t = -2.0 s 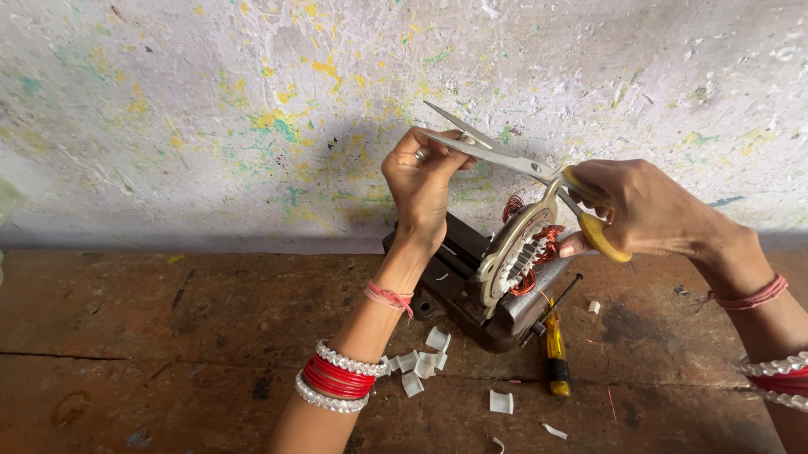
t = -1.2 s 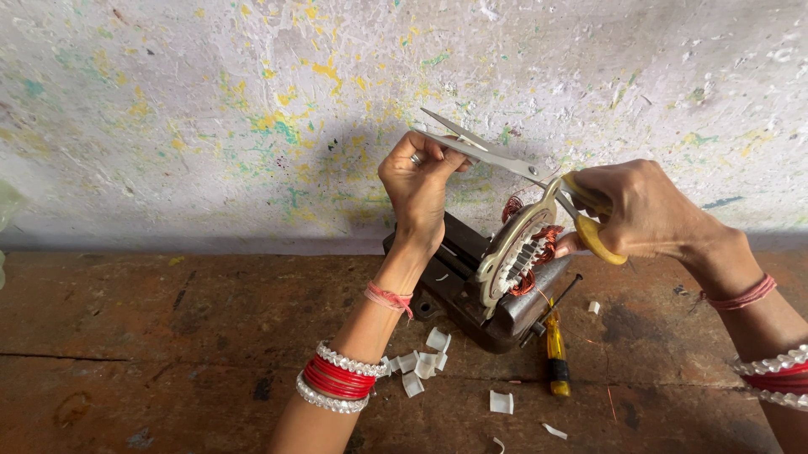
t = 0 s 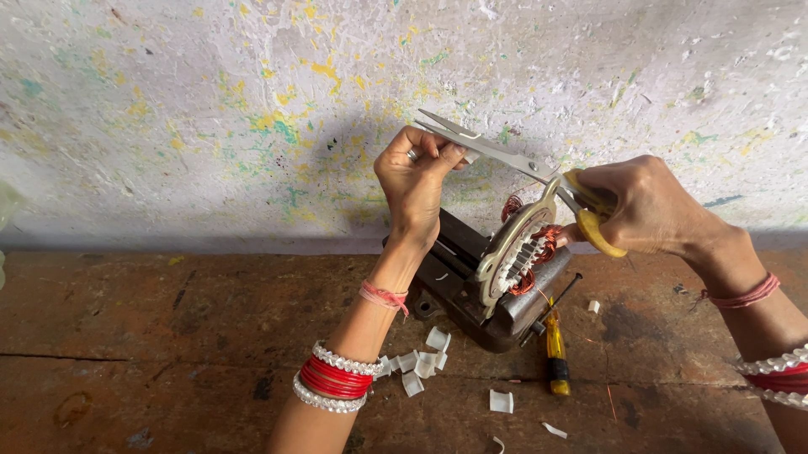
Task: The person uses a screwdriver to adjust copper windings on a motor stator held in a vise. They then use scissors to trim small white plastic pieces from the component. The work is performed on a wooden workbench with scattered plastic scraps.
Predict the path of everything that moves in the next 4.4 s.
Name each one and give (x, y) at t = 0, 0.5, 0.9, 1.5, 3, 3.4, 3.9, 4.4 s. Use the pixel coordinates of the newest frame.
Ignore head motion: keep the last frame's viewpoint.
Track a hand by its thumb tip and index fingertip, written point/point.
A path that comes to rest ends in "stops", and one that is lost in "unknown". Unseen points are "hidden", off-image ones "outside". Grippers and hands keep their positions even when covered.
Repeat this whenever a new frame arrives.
yellow-handled scissors: (535, 169) (567, 140) (542, 156) (541, 161) (543, 162) (552, 152) (540, 164) (538, 158)
small white plastic piece: (470, 146) (465, 146) (474, 153) (485, 162) (475, 161) (483, 151) (481, 150) (494, 167)
left hand: (457, 145)/(440, 156) (462, 145)/(451, 125) (469, 156)/(471, 144) (481, 169)/(485, 153) (469, 159)/(468, 151) (476, 159)/(452, 120) (477, 156)/(464, 142) (493, 171)/(498, 165)
right hand: (571, 221)/(583, 210) (581, 197)/(608, 200) (584, 194)/(587, 198) (584, 195)/(581, 194) (581, 202)/(586, 191) (582, 199)/(597, 204) (588, 197)/(589, 191) (584, 182)/(591, 166)

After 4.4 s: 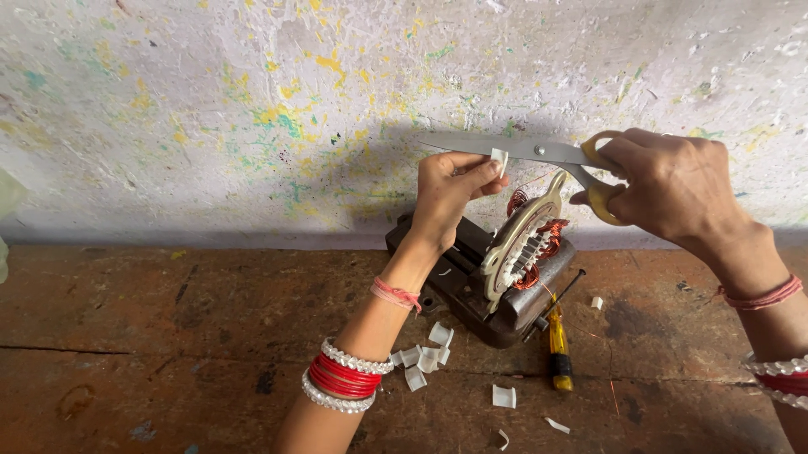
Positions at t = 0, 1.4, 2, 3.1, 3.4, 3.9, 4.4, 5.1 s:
yellow-handled scissors: (543, 151) (545, 157) (547, 158) (548, 156) (566, 140) (556, 157) (548, 164) (545, 164)
small white plastic piece: (499, 160) (483, 126) (485, 129) (479, 128) (478, 132) (485, 121) (497, 132) (495, 131)
left hand: (497, 165)/(502, 159) (477, 135)/(483, 129) (481, 138)/(487, 129) (476, 140)/(482, 134) (483, 142)/(486, 138) (477, 136)/(484, 127) (485, 140)/(499, 140) (486, 143)/(498, 139)
right hand: (590, 176)/(597, 160) (579, 204)/(580, 189) (572, 216)/(605, 205) (601, 189)/(604, 202) (579, 197)/(595, 188) (570, 226)/(590, 203) (589, 202)/(578, 196) (567, 216)/(585, 210)

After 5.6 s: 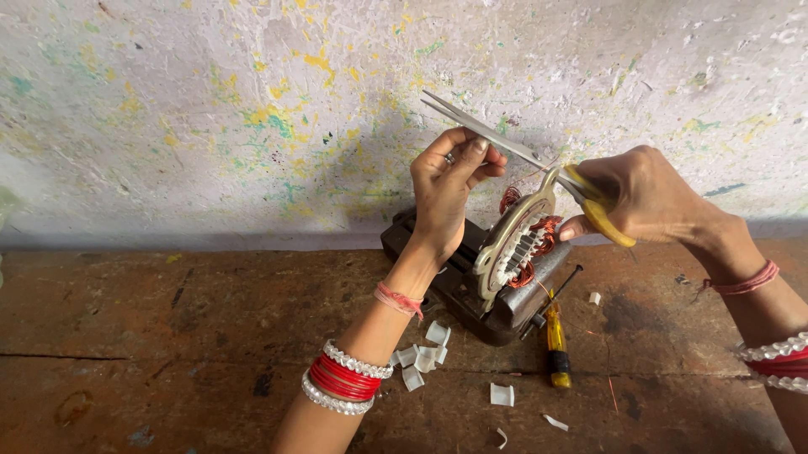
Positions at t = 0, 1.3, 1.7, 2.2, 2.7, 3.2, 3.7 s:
yellow-handled scissors: (535, 161) (545, 156) (664, 263) (639, 293) stops
small white plastic piece: (486, 136) (480, 141) (465, 136) (498, 154) (537, 169) stops
left hand: (481, 143)/(492, 141) (477, 147)/(488, 145) (466, 142)/(466, 136) (492, 156)/(497, 132) (531, 166)/(533, 115) (529, 171)/(530, 122) (536, 182)/(529, 139)
right hand: (560, 227)/(598, 214) (569, 222)/(598, 208) (686, 294)/(687, 281) (656, 238)/(639, 221) (533, 176)/(533, 153) (544, 180)/(546, 157) (549, 179)/(548, 158)

